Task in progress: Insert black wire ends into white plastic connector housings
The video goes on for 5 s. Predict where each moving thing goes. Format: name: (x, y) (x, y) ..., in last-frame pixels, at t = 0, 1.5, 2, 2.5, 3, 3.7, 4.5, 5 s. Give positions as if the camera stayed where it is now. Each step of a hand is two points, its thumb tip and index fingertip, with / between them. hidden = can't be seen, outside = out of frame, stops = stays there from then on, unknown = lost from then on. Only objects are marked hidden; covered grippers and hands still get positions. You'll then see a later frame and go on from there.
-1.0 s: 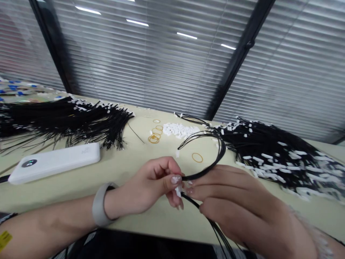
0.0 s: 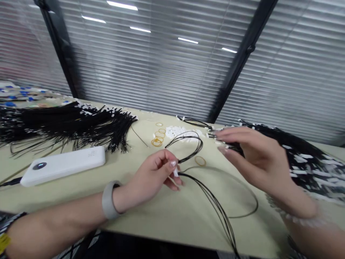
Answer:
black wire harness with white connectors: (184, 160) (194, 183) (191, 184) (189, 183) (184, 164) (189, 164) (192, 177) (191, 179)
left hand: (179, 161)/(175, 166) (187, 180)/(180, 178) (185, 177)/(181, 177) (182, 173)/(179, 172) (176, 158)/(173, 161) (178, 158)/(175, 161) (183, 172)/(180, 173) (185, 172)/(182, 175)
right hand: (219, 156)/(213, 146) (207, 160)/(199, 154) (201, 157)/(194, 160) (197, 159)/(197, 171) (212, 196)/(199, 183) (270, 136)/(280, 129) (208, 163)/(207, 169) (200, 177)/(191, 181)

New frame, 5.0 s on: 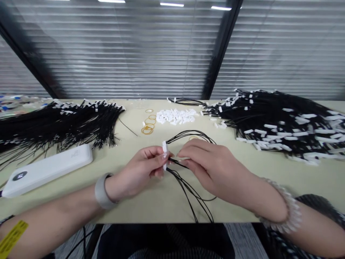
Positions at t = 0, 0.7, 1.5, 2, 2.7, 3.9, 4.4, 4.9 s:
black wire harness with white connectors: (179, 163) (179, 168) (181, 169) (180, 169) (181, 173) (184, 184) (178, 161) (172, 153)
left hand: (171, 157)/(169, 160) (174, 161)/(170, 168) (172, 162)/(170, 168) (172, 162)/(172, 166) (174, 166)/(171, 169) (179, 174)/(174, 179) (169, 153)/(170, 160) (161, 148)/(159, 155)
right hand: (187, 160)/(180, 165) (191, 154)/(183, 146) (190, 156)/(184, 155) (192, 160)/(184, 165) (193, 164)/(185, 171) (188, 169)/(183, 179) (207, 136)/(204, 137) (180, 178)/(193, 186)

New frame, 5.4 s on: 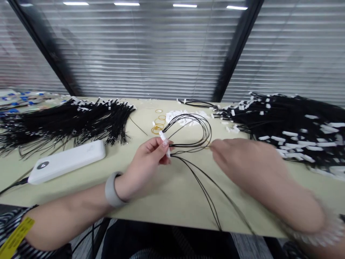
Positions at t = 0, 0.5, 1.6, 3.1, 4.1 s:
black wire harness with white connectors: (181, 146) (189, 154) (192, 169) (192, 173) (185, 155)
left hand: (170, 143)/(169, 148) (175, 149)/(174, 154) (184, 159)/(181, 166) (185, 162)/(178, 172) (174, 147)/(173, 150)
right hand: (219, 150)/(223, 156) (248, 129)/(252, 101) (201, 158)/(204, 168) (197, 159)/(195, 169) (182, 169)/(183, 180)

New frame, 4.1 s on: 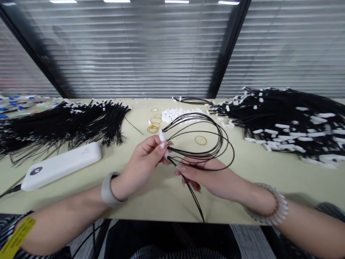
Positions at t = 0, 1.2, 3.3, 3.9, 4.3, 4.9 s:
black wire harness with white connectors: (180, 152) (181, 149) (181, 146) (185, 161) (185, 162) (186, 166)
left hand: (168, 144)/(168, 148) (168, 142)/(169, 143) (167, 142)/(169, 146) (175, 152)/(176, 157) (176, 153)/(177, 158) (181, 157)/(176, 166)
right hand: (177, 166)/(179, 177) (180, 170)/(186, 171) unknown

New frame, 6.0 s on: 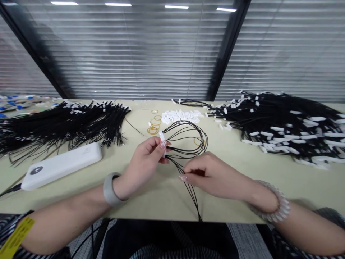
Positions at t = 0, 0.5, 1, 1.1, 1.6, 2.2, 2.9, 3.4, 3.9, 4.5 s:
black wire harness with white connectors: (179, 150) (179, 149) (180, 150) (179, 148) (177, 144) (186, 161) (187, 164) (187, 167) (186, 165) (188, 168)
left hand: (168, 142)/(168, 149) (168, 142)/(169, 149) (171, 143)/(170, 151) (168, 141)/(168, 148) (165, 139)/(166, 145) (178, 152)/(175, 160) (182, 156)/(177, 166) (182, 158)/(178, 165) stops
right hand: (182, 175)/(197, 185) (183, 172)/(191, 175) (198, 159)/(202, 165) (207, 150)/(210, 155) (262, 107)/(260, 97) (194, 151)/(194, 159) (190, 153)/(191, 161) (193, 159)/(190, 160) (197, 158)/(193, 161) (195, 159)/(194, 163)

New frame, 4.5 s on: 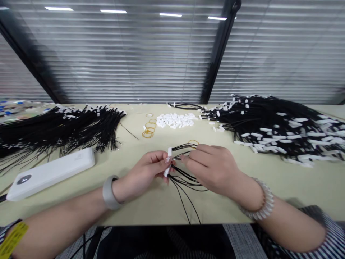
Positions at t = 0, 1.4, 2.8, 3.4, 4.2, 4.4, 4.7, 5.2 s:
black wire harness with white connectors: (181, 170) (168, 145) (176, 159) (176, 163) (177, 167) stops
left hand: (174, 161)/(173, 167) (156, 140)/(157, 146) (167, 150)/(167, 158) (169, 155)/(169, 164) (170, 158)/(171, 166) stops
right hand: (187, 162)/(187, 165) (183, 171)/(187, 184) (188, 148)/(186, 159) (182, 154)/(183, 161) (181, 156)/(181, 162) (181, 157)/(181, 162) (182, 156)/(183, 162) (182, 157)/(185, 165)

